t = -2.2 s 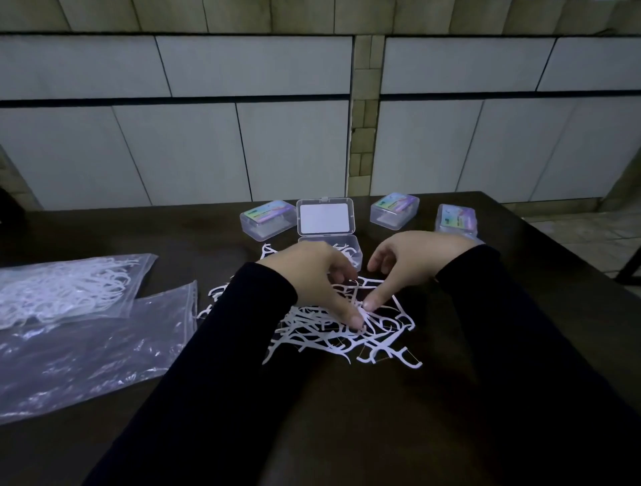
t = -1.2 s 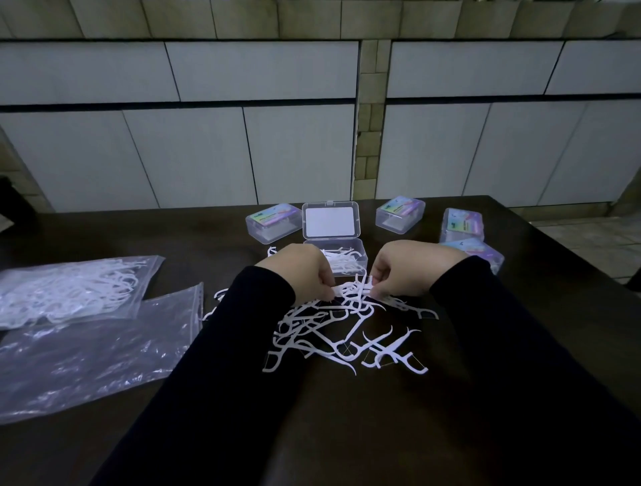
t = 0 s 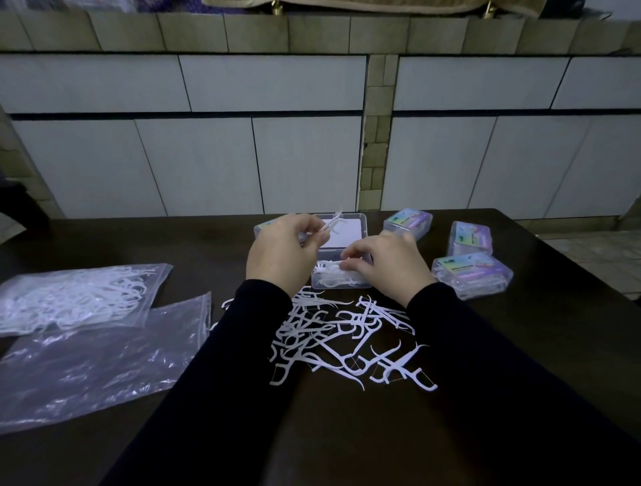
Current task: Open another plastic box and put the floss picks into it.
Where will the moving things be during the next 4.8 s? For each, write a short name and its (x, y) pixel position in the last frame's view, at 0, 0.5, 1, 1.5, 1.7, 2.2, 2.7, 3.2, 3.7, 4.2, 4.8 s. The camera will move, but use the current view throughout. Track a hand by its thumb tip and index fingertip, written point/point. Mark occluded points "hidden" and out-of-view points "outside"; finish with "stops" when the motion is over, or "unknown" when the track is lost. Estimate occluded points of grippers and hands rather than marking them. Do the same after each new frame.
bunch of white floss picks: (329, 225) (351, 254) (345, 259) (343, 270) (342, 273) hidden hidden hidden hidden hidden hidden
bunch of white floss picks: hidden hidden hidden hidden hidden hidden (352, 314) (347, 309) (335, 265) (320, 216) (319, 218)
bunch of white floss picks: hidden hidden hidden hidden hidden hidden (376, 314) (375, 311) (371, 285) (351, 229) (346, 251)
left hand: (324, 227)/(323, 227) (346, 250)/(346, 247) (341, 254)/(342, 254) (331, 255)/(339, 257) (327, 250)/(333, 253) (369, 362)/(372, 286) (352, 321)/(356, 306) (347, 310)/(346, 300) (337, 265)/(336, 265) (319, 215)/(321, 214) (317, 216)/(317, 219)
right hand: (338, 255)/(341, 251) (346, 277)/(357, 241) (341, 282)/(354, 245) (342, 283)/(352, 244) (342, 282)/(355, 241) (382, 359)/(372, 295) (379, 327)/(376, 311) (374, 320)/(378, 314) (369, 291)/(369, 285) (348, 230)/(347, 223) (341, 242)/(342, 244)

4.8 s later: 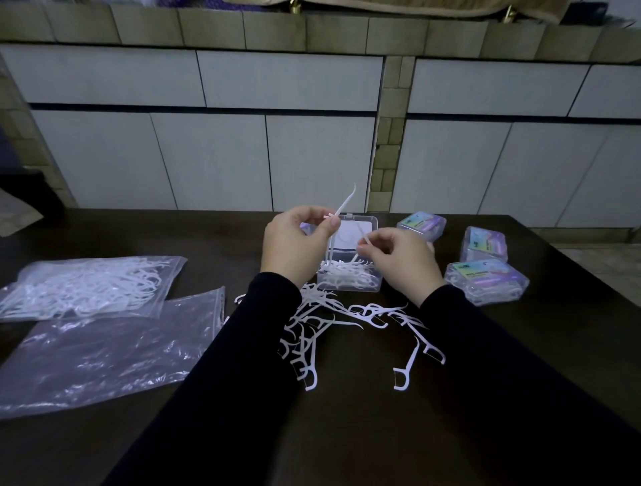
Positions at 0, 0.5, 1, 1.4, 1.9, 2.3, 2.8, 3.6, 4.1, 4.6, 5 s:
bunch of white floss picks: (335, 217) (356, 232) (367, 259) (357, 261) (353, 272) (364, 274) hidden hidden hidden hidden hidden
bunch of white floss picks: (360, 252) (358, 270) hidden hidden hidden hidden hidden hidden hidden hidden hidden
bunch of white floss picks: hidden hidden hidden hidden hidden hidden hidden (316, 293) (356, 252) (365, 244) (353, 267)
white floss pick: hidden hidden hidden hidden hidden hidden hidden (292, 290) (302, 274) (320, 252) (349, 229)
left hand: (334, 215)/(334, 219) (352, 233)/(354, 233) (363, 256)/(361, 256) (360, 257)/(360, 249) (344, 262)/(342, 266) (362, 261)/(355, 264) (331, 271)/(322, 269) (296, 303)/(294, 291) (305, 284)/(299, 282) (319, 261)/(316, 261) (347, 237)/(346, 238)
right hand: (355, 242)/(356, 244) (353, 267)/(365, 240) (354, 283)/(355, 252) (354, 290)/(361, 242) (357, 290)/(360, 244) (356, 288)/(362, 245) (354, 274)/(374, 275) (316, 288)/(309, 277) (357, 251)/(356, 253) (366, 242)/(363, 239) (357, 257)/(355, 243)

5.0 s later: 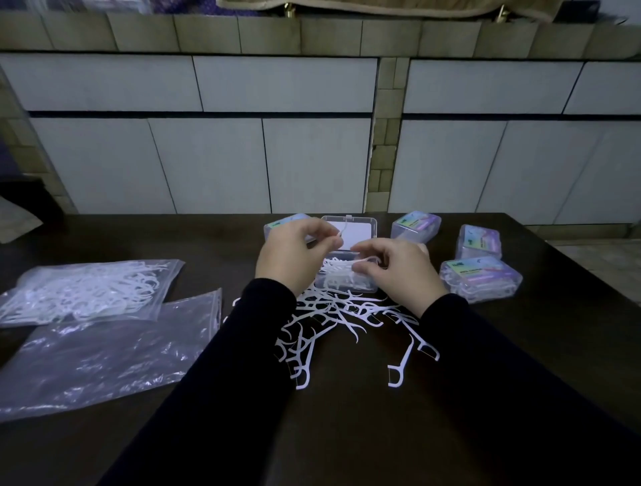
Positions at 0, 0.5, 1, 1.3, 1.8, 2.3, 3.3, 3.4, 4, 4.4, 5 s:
white floss pick: (343, 229) (359, 265) hidden hidden hidden hidden hidden hidden hidden hidden hidden
bunch of white floss picks: hidden hidden hidden hidden hidden hidden (308, 272) (315, 262) (330, 229) (328, 235) (342, 261)
bunch of white floss picks: hidden hidden hidden hidden hidden hidden (353, 281) (357, 273) (356, 258) (352, 265) hidden
left hand: (341, 237)/(340, 238) (348, 252)/(356, 249) (357, 267)/(372, 256) (363, 268)/(375, 261) (325, 255)/(337, 259) (300, 260)/(302, 264) (306, 274)/(303, 271) (312, 267)/(307, 265) (323, 228)/(317, 228) (319, 235)/(316, 236) (332, 251)/(334, 242)
right hand: (352, 257)/(350, 242) (351, 285)/(361, 244) (354, 282)/(361, 246) (356, 284)/(361, 246) (352, 283)/(362, 244) (336, 265)/(344, 237) (352, 276)/(351, 276) (362, 272)/(360, 271) (369, 243)/(368, 242) (364, 240)/(367, 242) (344, 283)/(351, 248)

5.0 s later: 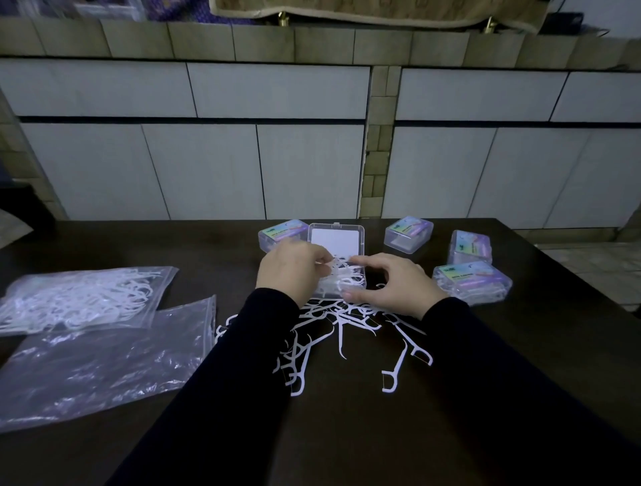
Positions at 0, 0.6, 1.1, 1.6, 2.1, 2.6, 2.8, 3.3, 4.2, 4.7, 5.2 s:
bunch of white floss picks: (337, 267) (324, 270) (319, 240) (346, 261) (349, 274) (329, 273) (330, 273) (331, 277) hidden hidden hidden
white floss pick: hidden hidden hidden hidden hidden hidden hidden hidden (337, 324) (331, 320) (331, 271)
left hand: (327, 257)/(328, 248) (314, 268)/(315, 267) (303, 231)/(307, 231) (332, 255)/(338, 247) (352, 263)/(345, 267) (312, 262)/(314, 255) (319, 262)/(321, 258) (313, 277)/(311, 274) (343, 315)/(340, 306) (334, 319)/(332, 318) (334, 276)/(330, 279)
right hand: (338, 289)/(346, 254) (337, 293)/(352, 250) (337, 294)/(353, 250) (339, 297)/(350, 252) (340, 298)/(351, 248) (337, 299)/(349, 249) (339, 299)/(351, 249) (337, 299)/(352, 248) (369, 302)/(382, 299) (374, 311)/(380, 308) (374, 294)/(376, 292)

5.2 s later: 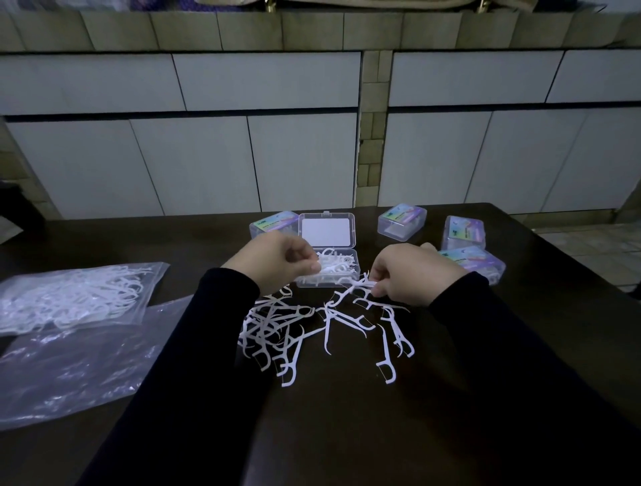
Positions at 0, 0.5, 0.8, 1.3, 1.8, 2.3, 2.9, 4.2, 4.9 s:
bunch of white floss picks: (359, 285) (337, 252) (329, 260) (344, 260) (338, 261) (336, 263) (326, 263) (322, 268) (336, 267)
white floss pick: (322, 261) (309, 236) (310, 254) (333, 252) hidden hidden hidden hidden hidden
left hand: (324, 266)/(321, 269) (309, 238)/(308, 246) (308, 252)/(303, 258) (331, 242)/(328, 244) (322, 271)/(306, 237) (321, 285)/(310, 245) (322, 284)/(318, 256) (323, 295)/(314, 254) (320, 293)/(305, 262)
right hand: (366, 283)/(368, 280) (347, 247)/(343, 244) (333, 247)/(334, 241) (355, 250)/(358, 246) (351, 253)/(356, 240) (351, 247)/(343, 243) (320, 265)/(323, 239) (317, 253)/(309, 240) (354, 249)/(348, 241)

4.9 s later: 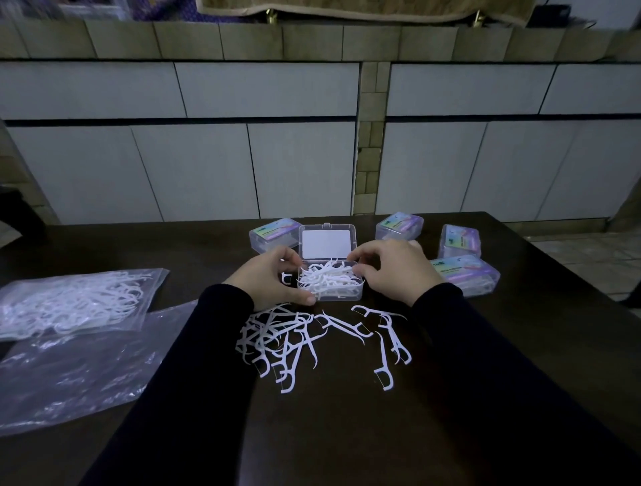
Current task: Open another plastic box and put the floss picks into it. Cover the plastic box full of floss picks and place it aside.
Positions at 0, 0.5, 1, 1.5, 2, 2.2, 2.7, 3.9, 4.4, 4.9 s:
clear plastic box with pastel label: (330, 265) (330, 265) (326, 271) (324, 272) (324, 272) (323, 273) (326, 271) (340, 254) stops
clear plastic box with pastel label: (274, 234) (274, 234) (274, 234) (274, 234) (274, 234) (274, 234) (274, 234) (271, 233) (276, 236) (288, 257)
left hand: (318, 301)/(304, 270) (319, 302)/(299, 264) (315, 290)/(298, 253) (314, 289)/(301, 250) (315, 287)/(316, 243) (314, 285)/(316, 242) (329, 277)/(334, 248) (261, 244)/(259, 227) (275, 245)/(267, 236) (274, 270)/(284, 245)
right hand: (352, 257)/(347, 249) (357, 243)/(358, 216) (343, 281)/(334, 262) (323, 282)/(327, 274) (323, 282)/(317, 268) (323, 281)/(318, 267) (350, 281)/(340, 259) (280, 239)/(272, 225) (280, 253)/(288, 231) (295, 274)/(305, 232)

